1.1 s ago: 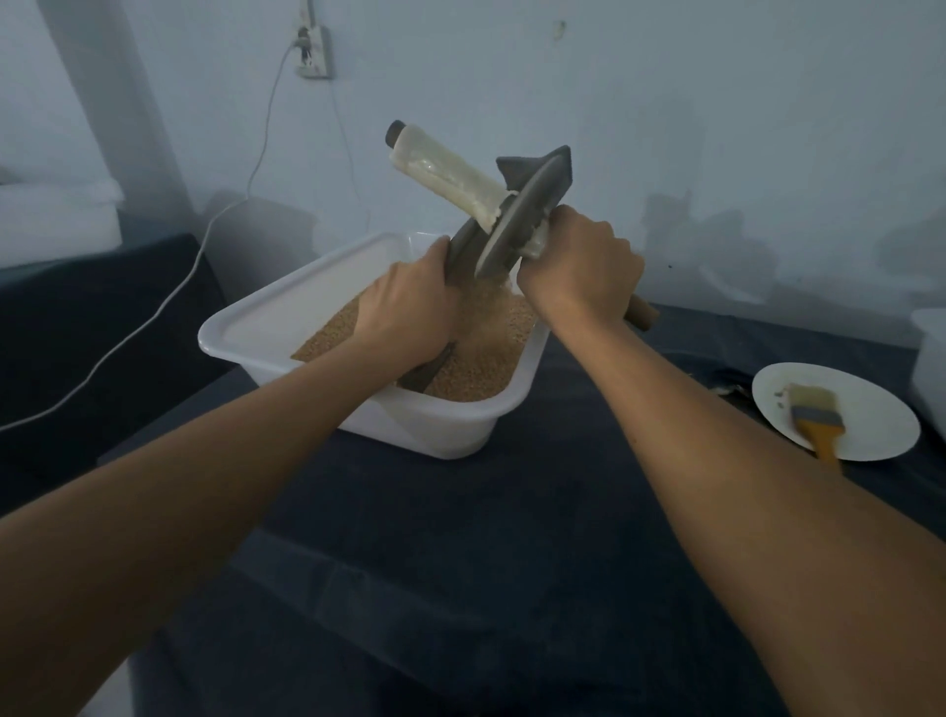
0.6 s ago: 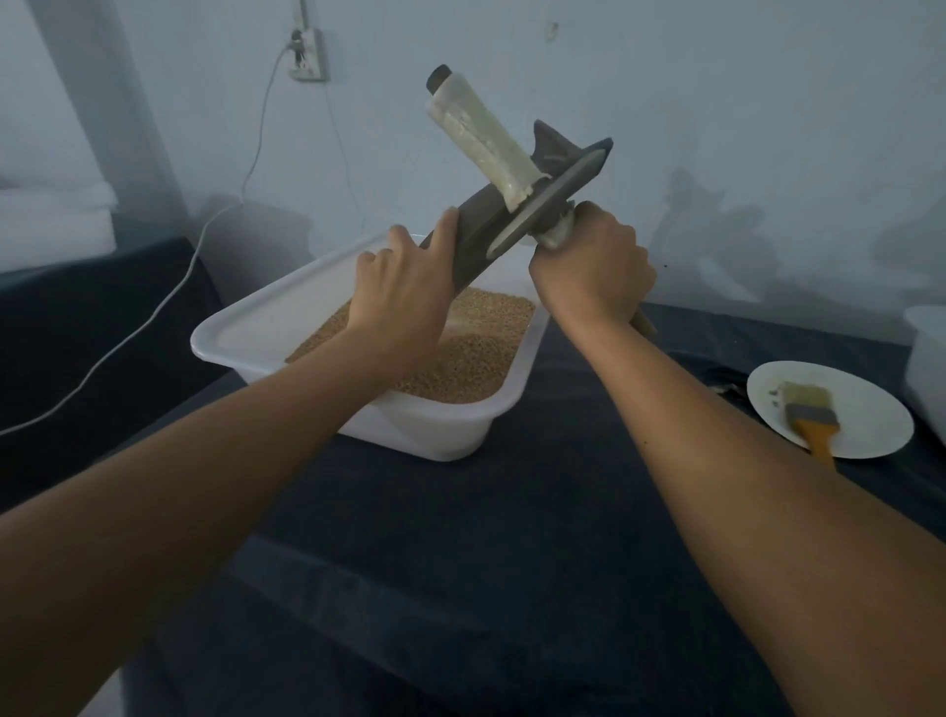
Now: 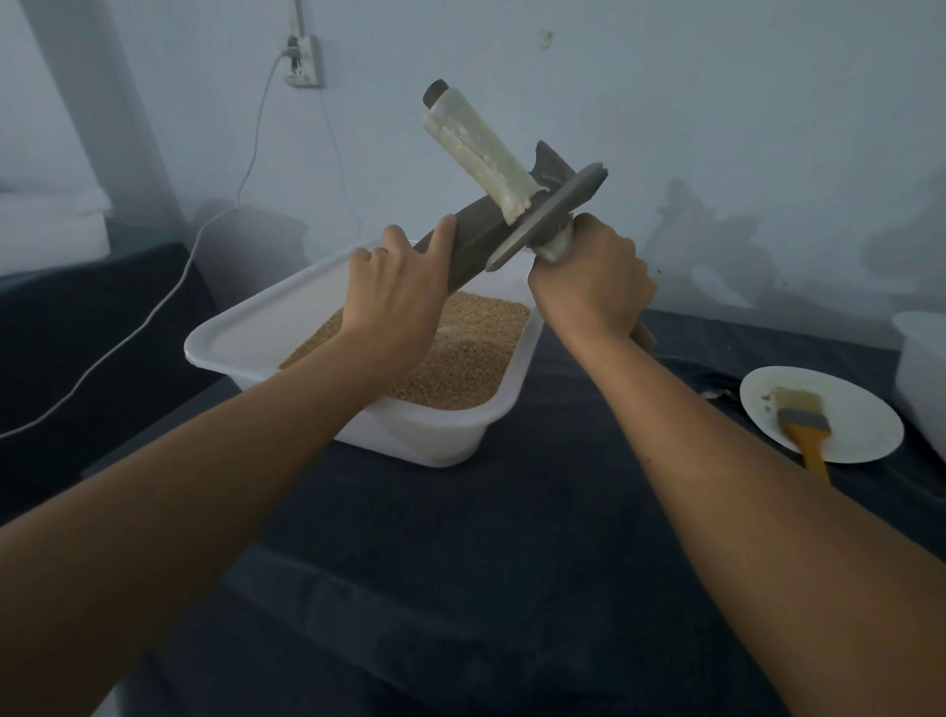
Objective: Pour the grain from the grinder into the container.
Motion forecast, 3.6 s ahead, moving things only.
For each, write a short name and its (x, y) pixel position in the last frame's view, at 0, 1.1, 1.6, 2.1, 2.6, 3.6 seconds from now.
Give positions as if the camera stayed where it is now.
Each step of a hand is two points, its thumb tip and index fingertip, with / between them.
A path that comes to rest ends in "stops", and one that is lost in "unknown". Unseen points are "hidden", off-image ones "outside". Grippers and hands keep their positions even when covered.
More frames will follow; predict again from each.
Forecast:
boat-shaped metal grinder trough: (461, 248) (584, 188) (704, 362) (686, 446) stops
grinding wheel with wrapped wooden handles: (544, 217) (680, 80) (763, 256) (701, 366) (694, 381) (692, 384)
left hand: (423, 290)/(437, 215) (549, 194)/(556, 190) (680, 381)/(703, 377) (663, 450)/(683, 450) (671, 447)/(689, 457) (624, 387)/(633, 351)
right hand: (560, 257)/(561, 259) (682, 137)/(697, 132) (798, 291)/(814, 302) (733, 382)/(748, 378) (728, 408)/(741, 388) (693, 422)/(704, 381)

